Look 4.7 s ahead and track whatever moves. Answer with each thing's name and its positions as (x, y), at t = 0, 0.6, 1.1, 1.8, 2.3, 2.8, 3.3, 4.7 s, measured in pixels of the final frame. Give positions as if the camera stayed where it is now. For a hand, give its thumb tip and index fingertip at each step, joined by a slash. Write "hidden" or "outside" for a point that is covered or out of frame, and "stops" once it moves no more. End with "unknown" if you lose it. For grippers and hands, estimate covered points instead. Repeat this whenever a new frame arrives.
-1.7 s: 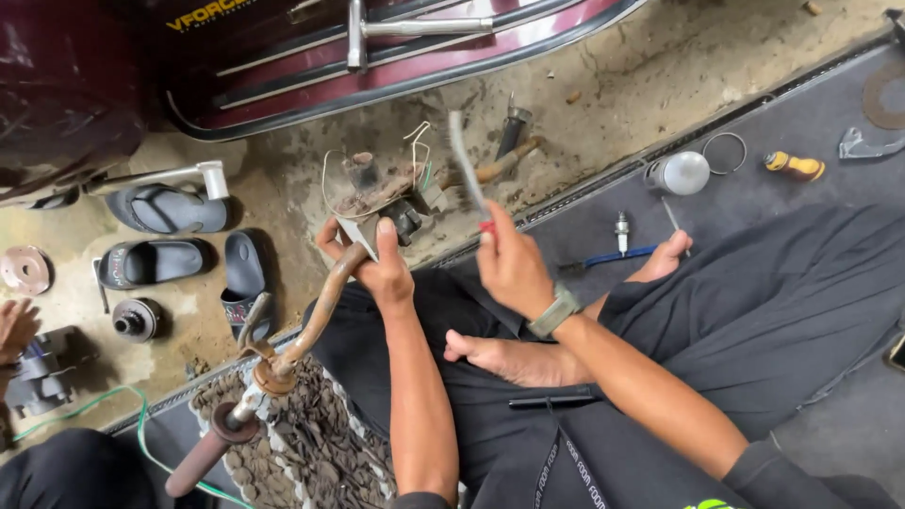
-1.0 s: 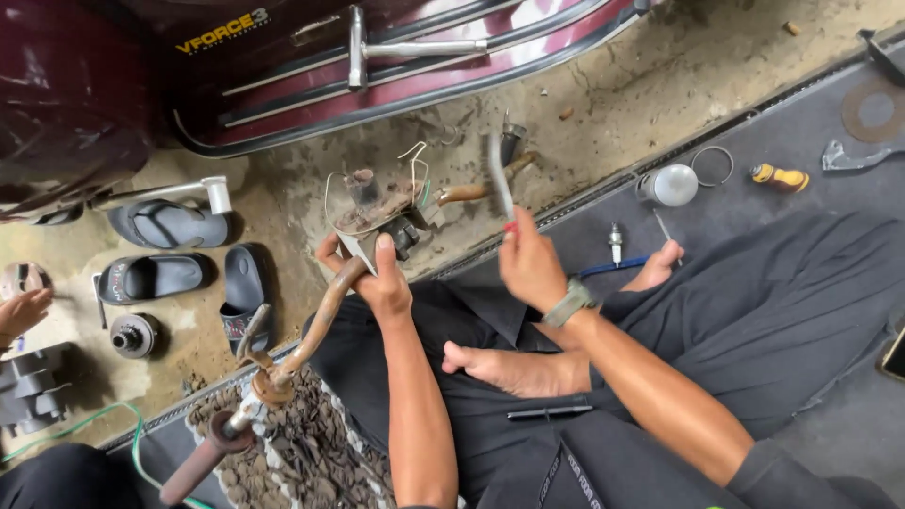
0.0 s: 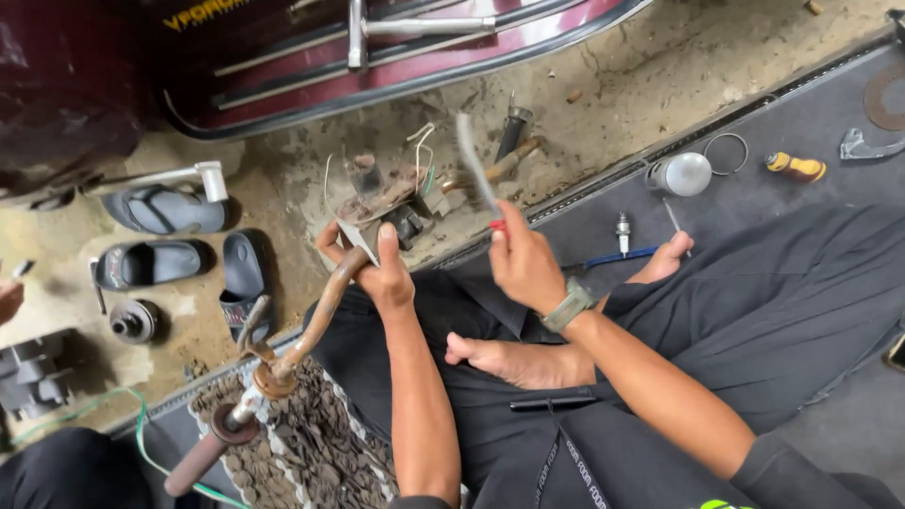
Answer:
wire brush with red handle: (482, 181) (494, 181) (465, 189) (522, 178) (487, 178) (472, 185) (507, 181) (499, 178)
right hand: (503, 235)/(504, 203) (507, 231)/(509, 202) (500, 238)/(501, 207) (517, 225)/(516, 202) (512, 227)/(513, 199) (502, 236)/(504, 206) (513, 230)/(514, 201) (522, 223)/(521, 194)

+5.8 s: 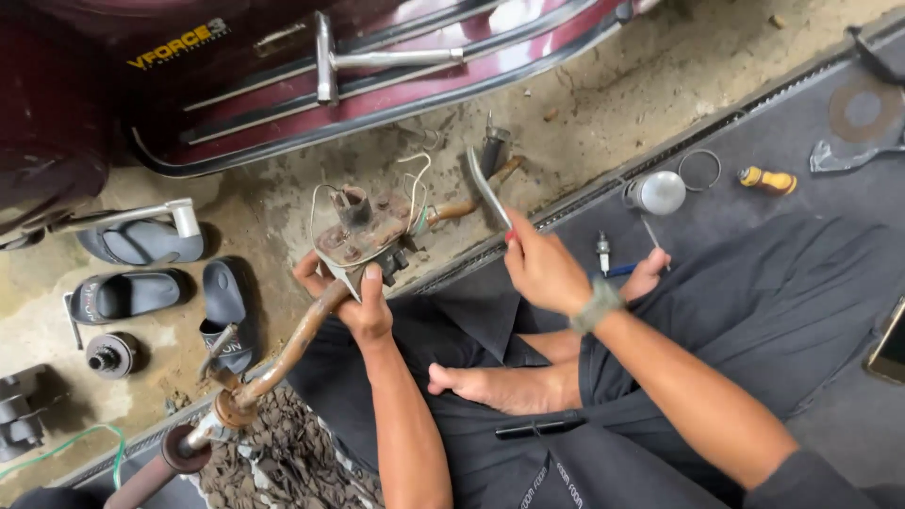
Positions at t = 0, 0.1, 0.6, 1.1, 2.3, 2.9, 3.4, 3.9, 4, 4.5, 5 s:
wire brush with red handle: (493, 202) (491, 185) (494, 202) (488, 173) (493, 178) (487, 181) (490, 222) (489, 201) (488, 225) (500, 172) (500, 182)
right hand: (508, 227)/(501, 195) (505, 219)/(499, 188) (511, 231)/(504, 198) (506, 216)/(500, 190) (509, 224)/(505, 201) (503, 231)/(501, 203) (504, 259)/(502, 223) (502, 254)/(501, 217) (502, 262)/(502, 225) (512, 209)/(510, 183) (509, 227)/(515, 202)

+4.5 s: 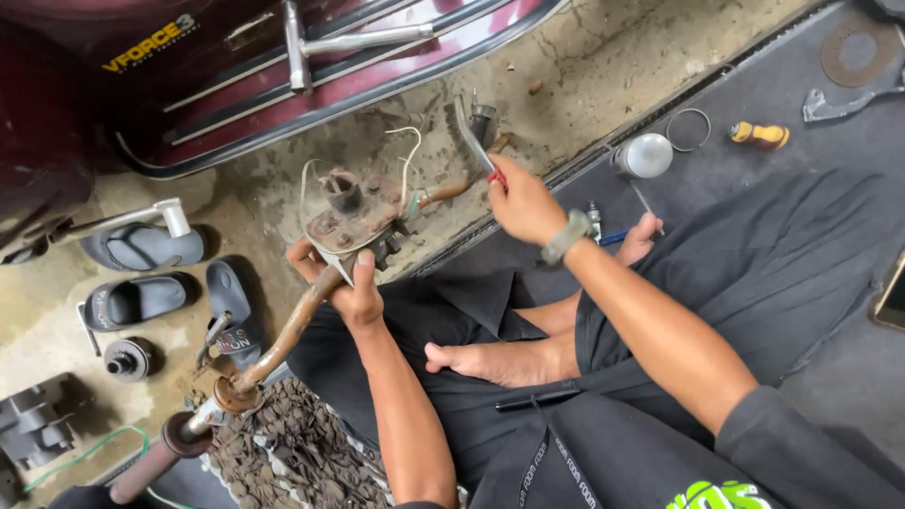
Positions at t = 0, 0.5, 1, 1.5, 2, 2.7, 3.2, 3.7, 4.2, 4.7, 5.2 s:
wire brush with red handle: (479, 151) (480, 161) (477, 158) (461, 172) (446, 206) (455, 183) (452, 194) (443, 196) (468, 188) (526, 177) (518, 180)
left hand: (364, 256)/(313, 235) (349, 247)/(305, 233) (352, 250)/(304, 238) (354, 248)/(308, 237) (354, 247)/(306, 237) (362, 252)/(313, 236) (371, 258)/(320, 235) (364, 255)/(318, 236) (357, 254)/(311, 236) (343, 240)/(297, 232) (328, 234)/(271, 226)
right hand: (494, 187)/(491, 162) (493, 206)/(497, 180) (484, 211)/(489, 188) (474, 226)/(477, 202) (461, 248)/(465, 220) (469, 240)/(472, 212) (483, 242)/(483, 214) (472, 248)/(475, 218) (480, 238)/(485, 215) (527, 210)/(533, 193) (526, 216)/(530, 198)

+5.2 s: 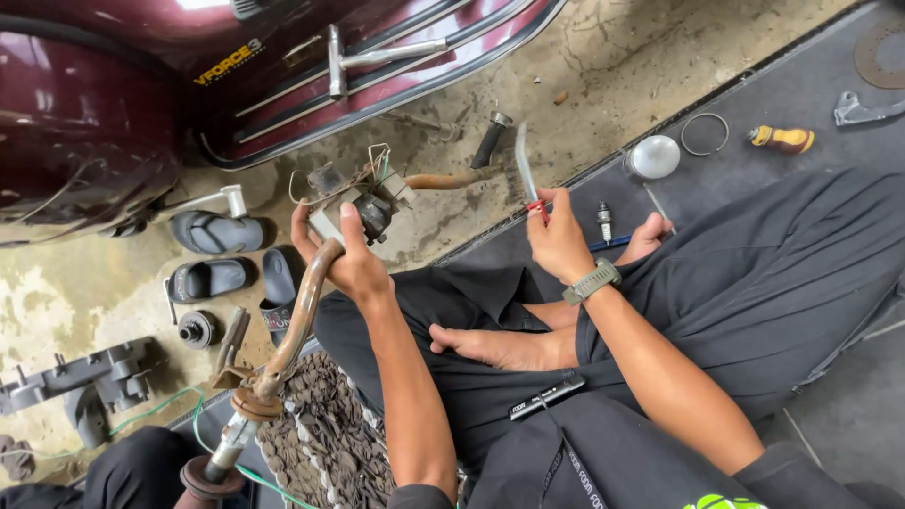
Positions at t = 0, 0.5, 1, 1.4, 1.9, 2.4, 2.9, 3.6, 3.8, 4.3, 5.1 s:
rusty scooter handlebar assembly: (361, 206) (350, 216) (374, 203) (374, 205) (374, 210) (373, 205) (362, 207) (348, 220) stops
wire brush with red handle: (527, 178) (520, 179) (490, 198) (484, 195) (467, 199) (467, 192) (436, 197) (450, 198) (435, 191) (433, 196) (429, 195)
left hand: (346, 209)/(303, 201) (333, 205)/(290, 200) (380, 208)/(319, 189) (392, 210)/(317, 203) (402, 209)/(342, 213) (405, 209)/(326, 187) (402, 208)/(314, 207) (364, 219)/(314, 220) (368, 215)/(318, 217) (366, 223)/(314, 227) (364, 222)/(318, 224)
right hand: (533, 212)/(539, 196) (526, 215)/(532, 194) (500, 238)/(506, 213) (496, 235)/(501, 210) (485, 247)/(487, 218) (480, 237)/(484, 207) (466, 246)/(466, 216) (464, 239)/(466, 211) (455, 242)/(457, 214) stops

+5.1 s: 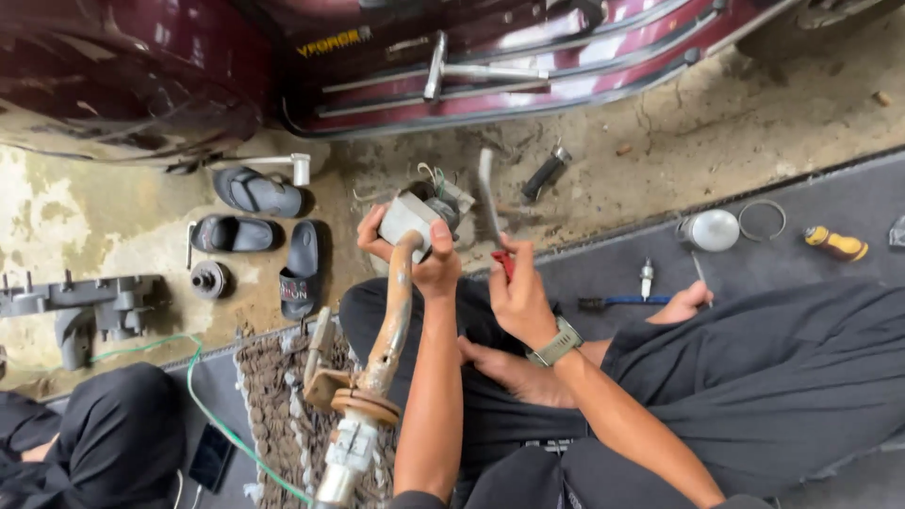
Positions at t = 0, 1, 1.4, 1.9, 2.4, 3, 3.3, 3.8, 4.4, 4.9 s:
wire brush with red handle: (491, 209) (489, 211) (509, 212) (502, 209) (490, 204) (496, 208) (492, 208) (483, 196) (485, 218) (477, 190)
left hand: (436, 221)/(390, 212) (429, 222)/(384, 215) (426, 225)/(380, 215) (423, 227)/(377, 217) (427, 226)/(380, 213) (426, 222)/(382, 212) (428, 226)/(386, 215) (418, 223)/(379, 215) (418, 229)/(380, 219) (411, 229)/(373, 217)
right hand: (505, 263)/(513, 237) (503, 263)/(510, 239) (507, 259)/(515, 234) (506, 261)/(514, 234) (508, 262)/(515, 237) (499, 262)/(508, 238) (496, 256)/(504, 231) (491, 253)/(498, 228) (494, 260)/(499, 232) (490, 250)/(496, 224)

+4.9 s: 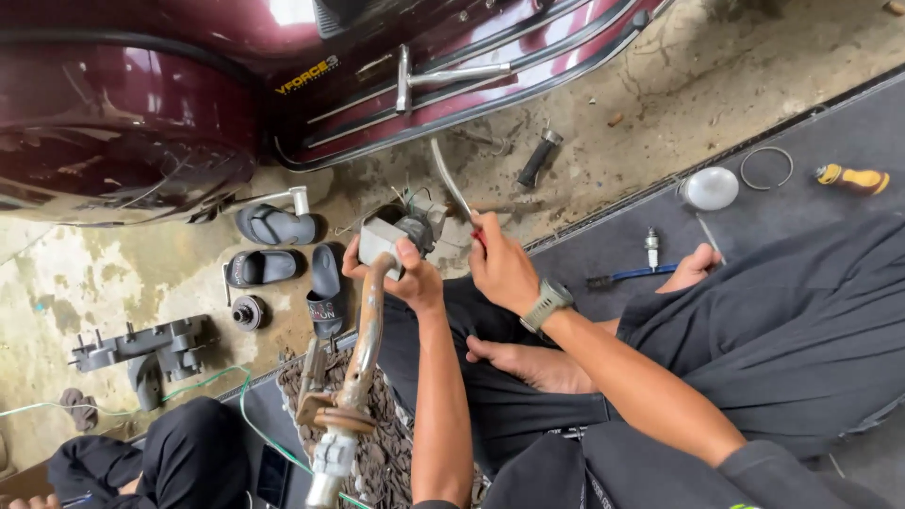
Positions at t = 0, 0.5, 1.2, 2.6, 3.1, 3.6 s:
wire brush with red handle: (457, 195) (461, 202) (469, 211) (455, 215) (453, 194) (447, 185)
right hand: (479, 251)/(481, 225) (487, 255)/(487, 230) (491, 256)/(492, 229) (465, 257)/(471, 232) (465, 256)/(472, 232) (461, 248)/(466, 223)

